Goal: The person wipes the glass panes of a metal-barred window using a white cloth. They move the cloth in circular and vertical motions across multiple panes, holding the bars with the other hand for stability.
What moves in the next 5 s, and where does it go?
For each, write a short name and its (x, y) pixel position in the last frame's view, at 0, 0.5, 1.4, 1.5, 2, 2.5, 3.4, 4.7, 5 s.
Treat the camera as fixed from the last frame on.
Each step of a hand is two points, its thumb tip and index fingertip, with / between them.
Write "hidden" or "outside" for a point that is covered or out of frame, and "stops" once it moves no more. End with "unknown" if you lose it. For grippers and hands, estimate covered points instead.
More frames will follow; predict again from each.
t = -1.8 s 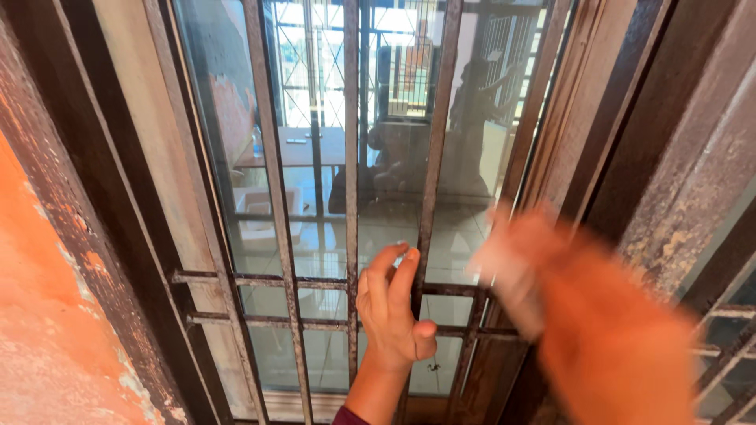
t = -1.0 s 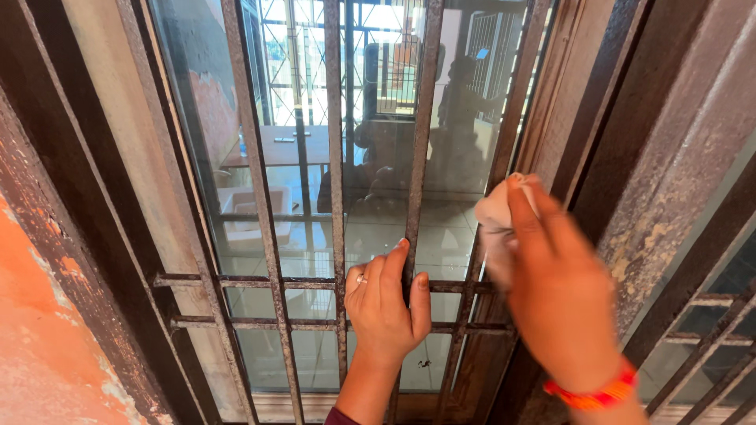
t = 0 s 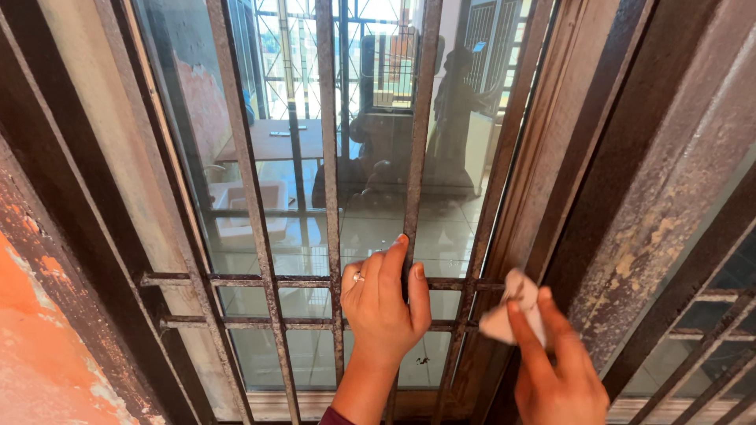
white cloth: (515, 309) (525, 284) (482, 297) (520, 225) (464, 277) (483, 216) (406, 251) (469, 258) (507, 285)
left hand: (414, 261)/(400, 238) (414, 259)/(400, 237) (426, 288)/(400, 236) (425, 292)/(399, 236) (426, 286)/(401, 238) (424, 281)/(400, 238) (409, 348)/(371, 290) (423, 300)/(401, 246) (423, 299)/(395, 248)
right hand: (537, 334)/(520, 297) (534, 323)/(520, 291) (505, 324)/(477, 299) (528, 270)/(508, 239) (464, 305)/(449, 275) (480, 243)/(473, 199) (428, 298)/(402, 245) (493, 301)/(475, 251) (503, 296)/(496, 268)

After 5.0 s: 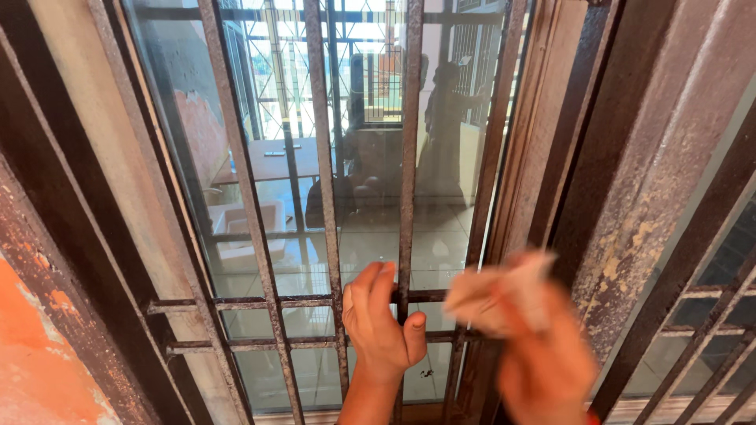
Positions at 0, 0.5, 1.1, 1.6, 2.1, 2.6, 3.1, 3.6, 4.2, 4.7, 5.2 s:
white cloth: (499, 293) (458, 295) (563, 251) (643, 132) (603, 237) (588, 267) (595, 135) (515, 313) (459, 250) (479, 137) (470, 235)
left hand: (420, 310)/(392, 263) (422, 311)/(382, 267) (422, 303)/(387, 263) (421, 289)/(396, 259) (414, 277)/(398, 258) (414, 277)/(399, 257) (412, 277)/(398, 258) (411, 277)/(397, 259) (412, 278)/(396, 257) (414, 282)/(390, 259) (477, 304)/(490, 273)
right hand: (495, 304)/(487, 277) (484, 320)/(465, 278) (590, 285)/(570, 243) (643, 180)/(659, 137) (607, 245)/(617, 211) (589, 270)/(596, 245) (601, 173)/(611, 128) (537, 338)/(529, 294) (471, 271)/(473, 231) (477, 181)/(488, 123) (558, 329)/(505, 220)

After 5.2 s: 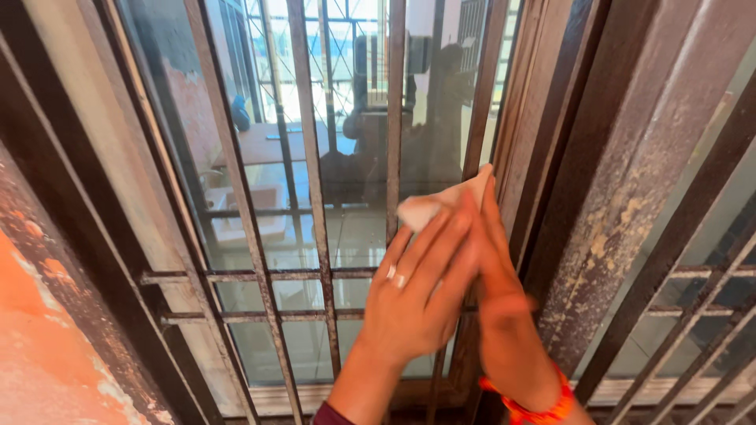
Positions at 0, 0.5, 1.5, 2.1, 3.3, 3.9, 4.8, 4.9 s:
white cloth: (446, 203) (481, 170) (497, 116) (524, 82) (469, 221) (482, 155) (396, 218) (399, 232)
left hand: (455, 273)/(466, 241) (487, 202)/(458, 137) (481, 161)/(471, 99) (490, 128)/(493, 51) (467, 266)/(477, 192) (474, 209)/(487, 145) (406, 265)/(404, 209) (407, 281)/(401, 227)
right hand: (521, 288)/(482, 188) (588, 85)/outside (560, 212)/(606, 165) (562, 215)/(604, 169) stops

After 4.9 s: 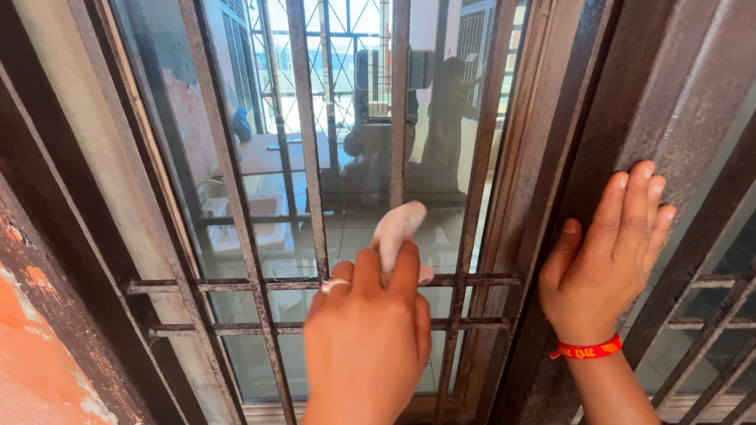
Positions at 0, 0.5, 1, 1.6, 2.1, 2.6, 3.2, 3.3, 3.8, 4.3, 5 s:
white cloth: (399, 236) (380, 164) (372, 99) (348, 181) (377, 243) (397, 112) (369, 160) (375, 75) (390, 240) (404, 126) (401, 121)
left hand: (408, 290)/(402, 231) (392, 224)/(391, 156) (403, 164)/(364, 85) (377, 226)/(343, 168) (390, 273)/(365, 223) (401, 174)/(399, 94) (364, 233)/(381, 172) (378, 158)/(378, 73) (380, 297)/(405, 221) (398, 197)/(405, 122) (404, 192)/(412, 122)

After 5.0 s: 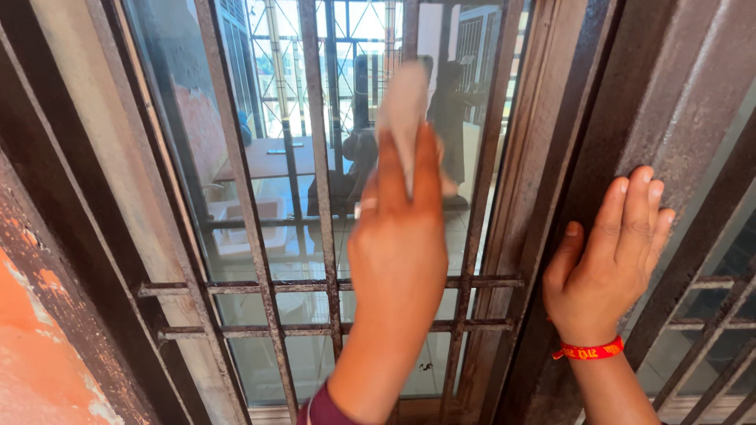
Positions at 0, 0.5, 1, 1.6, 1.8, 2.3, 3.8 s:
white cloth: (409, 128) (410, 271) (484, 313) (492, 303) (642, 153) (468, 258) (503, 160)
left hand: (412, 195)/(420, 128) (381, 329)/(398, 264) (445, 291)/(433, 298) (477, 277)/(454, 279) (457, 207)/(436, 186) (416, 167)/(383, 125) (413, 169)/(390, 125)
right hand: (579, 226)/(622, 177) (568, 235)/(622, 185) (498, 306)/(486, 274) (489, 309)/(482, 244) (593, 174)/(619, 130) (476, 278)/(463, 240) (507, 226)/(471, 182)

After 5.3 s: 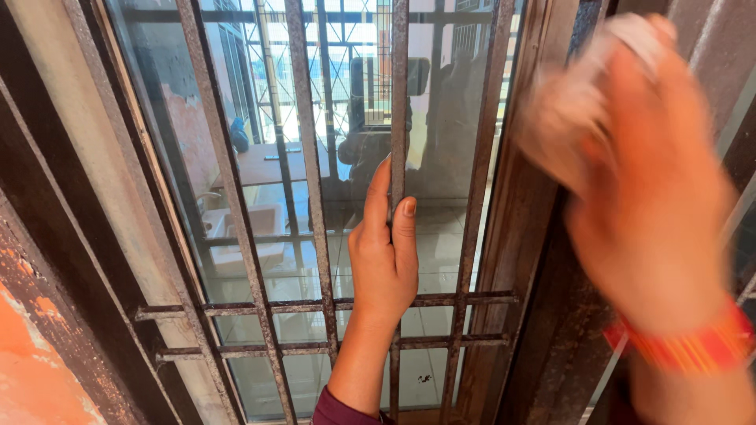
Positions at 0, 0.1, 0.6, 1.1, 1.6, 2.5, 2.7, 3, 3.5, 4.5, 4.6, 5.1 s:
white cloth: (585, 100) (566, 76) (585, 193) (520, 245) (477, 123) (470, 208) (464, 283) (487, 97) (488, 279) (667, 23) (652, 69) (630, 169)
left hand: (408, 199)/(387, 156) (409, 198)/(388, 155) (407, 200)/(386, 157) (408, 199)/(386, 158) (408, 198)/(398, 172) stops
right hand: (601, 154)/(610, 76) (572, 130)/(587, 46) (585, 244)/(590, 170) (531, 289)/(519, 242) (465, 163)/(476, 103) (458, 245)/(459, 194) (479, 320)/(450, 267) (480, 167)/(485, 87) (492, 313)/(457, 264) (643, 99)/(661, 22) (618, 124)/(634, 61) (629, 216)/(628, 149)

